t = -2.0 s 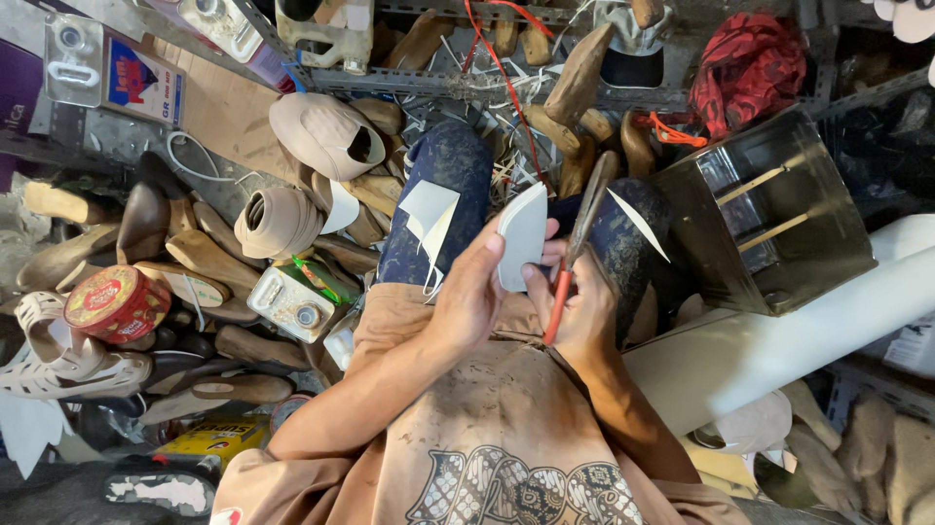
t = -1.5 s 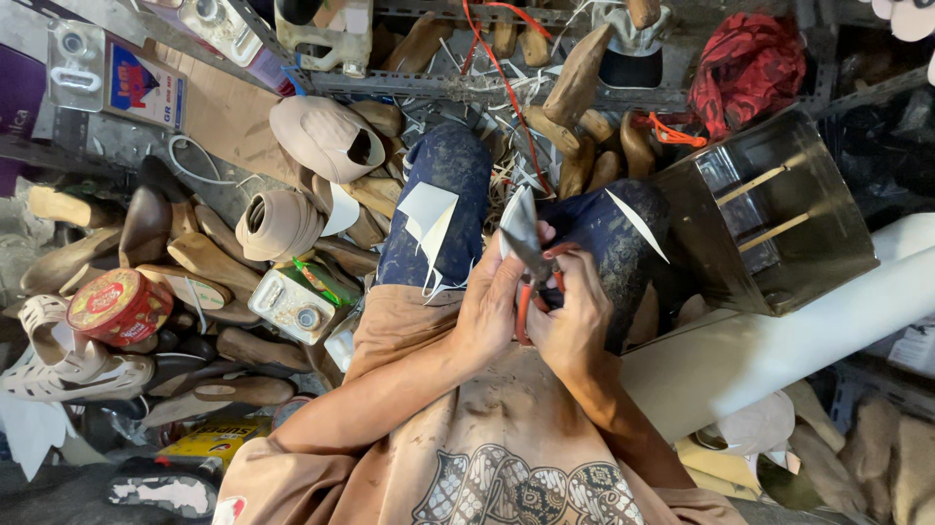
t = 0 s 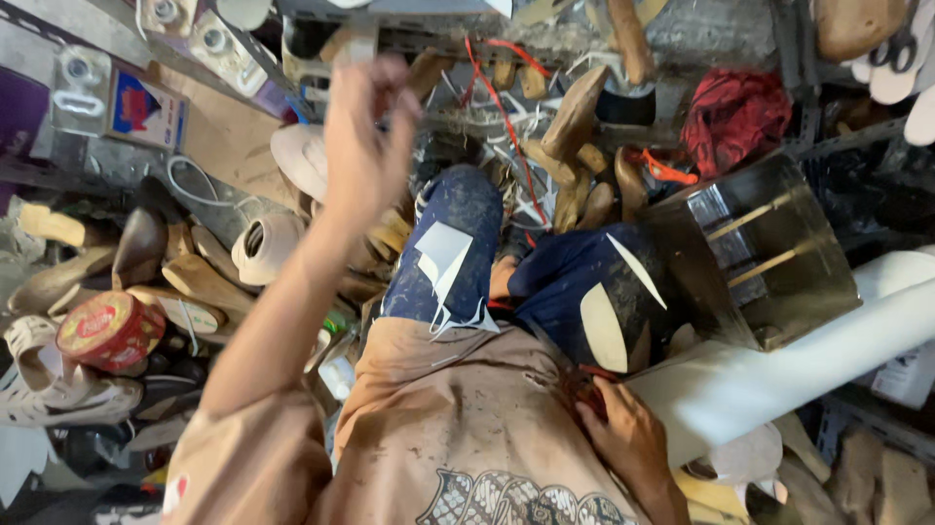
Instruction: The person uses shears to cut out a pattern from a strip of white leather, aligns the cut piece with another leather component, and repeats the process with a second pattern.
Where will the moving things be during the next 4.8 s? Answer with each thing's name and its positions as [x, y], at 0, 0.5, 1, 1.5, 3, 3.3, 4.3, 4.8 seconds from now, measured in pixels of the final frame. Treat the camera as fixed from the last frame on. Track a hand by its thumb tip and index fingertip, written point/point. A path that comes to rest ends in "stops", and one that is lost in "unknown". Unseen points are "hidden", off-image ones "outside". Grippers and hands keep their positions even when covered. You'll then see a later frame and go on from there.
red-handled shears: [581, 379] [579, 387] [576, 396] [572, 408] [572, 408] [567, 395] [542, 340] [535, 334]
curved off-white pattern template: [603, 328] [603, 328] [603, 328] [593, 319] [490, 296] [483, 294] [440, 232] [446, 237]
white leather strip: [443, 260] [439, 257] [489, 219] [403, 220] [470, 284] [466, 284] [418, 230] [429, 232]
left hand: [400, 109]/[399, 91] [439, 276]/[419, 244] [467, 328]/[461, 312] [434, 235]/[432, 230] [492, 301]/[500, 303] [514, 316]/[516, 311] [480, 232]/[474, 240] [484, 240]/[479, 241]
right hand: [584, 417]/[596, 388] [454, 268]/[466, 237] [537, 228]/[531, 247] [582, 351]/[599, 322] [547, 320]/[537, 303] [530, 328]/[528, 323] [515, 375]/[510, 353] [505, 361]/[505, 359]

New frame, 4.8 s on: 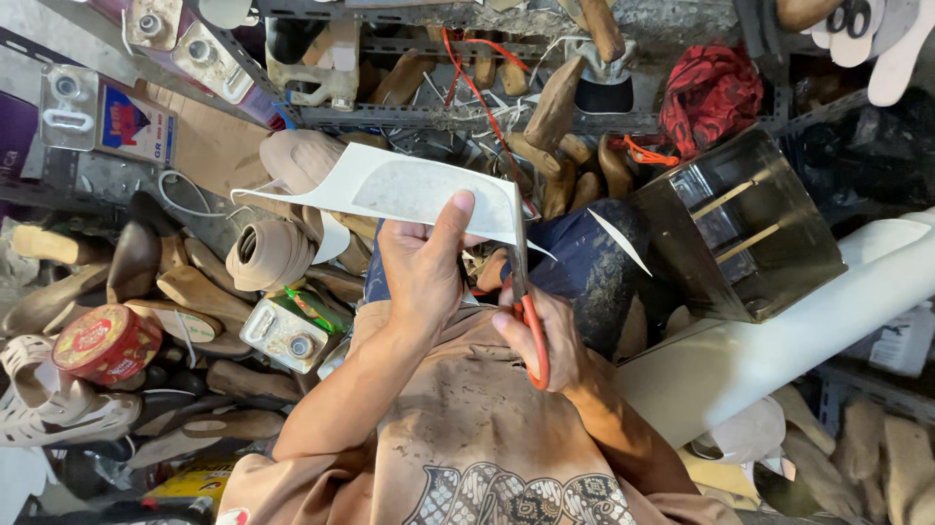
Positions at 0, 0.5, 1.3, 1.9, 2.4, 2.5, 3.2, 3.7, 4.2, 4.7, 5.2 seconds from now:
red-handled shears: [524, 292] [529, 288] [536, 294] [537, 303] [540, 309] stops
curved off-white pattern template: [431, 195] [445, 210] [462, 216] [470, 220] [481, 229] [482, 230] [499, 243] [513, 268] [508, 283] [500, 295] [496, 309]
white leather strip: [413, 190] [425, 204] [439, 207] [451, 211] [462, 217] [465, 218] [483, 231] [500, 254] [502, 274] [496, 287] [494, 305]
left hand: [469, 203]/[464, 206] [480, 221]/[474, 230] [495, 239]/[491, 251] [499, 255]/[503, 247] [505, 267]/[508, 256] [502, 268]/[506, 258] [521, 289]/[524, 277] [529, 314]/[536, 297] [519, 330]/[522, 326] [510, 344]/[508, 343] [513, 357]/[513, 356]
right hand: [499, 327]/[499, 326] [505, 324]/[508, 330] [514, 334]/[517, 340] [524, 346]/[514, 342] [525, 354]/[521, 353] [526, 355]/[525, 361] [523, 345]/[529, 354] [523, 343]/[537, 353] [519, 341]/[534, 350] [517, 348]/[525, 348] [530, 358]/[539, 360]

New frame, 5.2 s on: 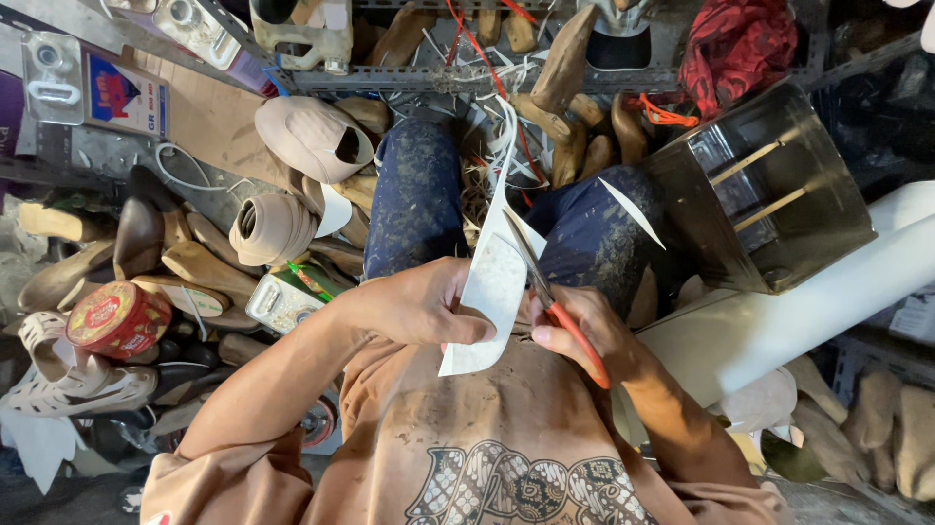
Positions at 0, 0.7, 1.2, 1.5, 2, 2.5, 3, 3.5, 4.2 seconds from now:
red-handled shears: [548, 296] [564, 299] [617, 235] [580, 236] [530, 279] [548, 268] [544, 274] [546, 273] [590, 225]
curved off-white pattern template: [491, 299] [484, 309] [513, 247] [487, 225] [455, 154] [471, 174] [501, 223] [505, 241] [462, 225]
white leather strip: [492, 289] [483, 310] [513, 247] [488, 227] [457, 153] [474, 175] [504, 225] [506, 243] [463, 227]
left hand: [513, 344]/[513, 342] [487, 350]/[486, 350] [502, 271]/[499, 259] [503, 269]/[502, 244] [494, 195]/[475, 169] [501, 216]/[489, 194] [523, 261]/[520, 241] [523, 277]/[526, 254] [464, 252]/[473, 237]
right hand: [533, 340]/[543, 342] [561, 333]/[586, 341] [564, 267]/[574, 281] [552, 277]/[537, 278] [507, 318]/[499, 301] [522, 305]/[526, 310] [510, 307]/[521, 307] [529, 308]/[539, 316] [578, 227]/[591, 226]

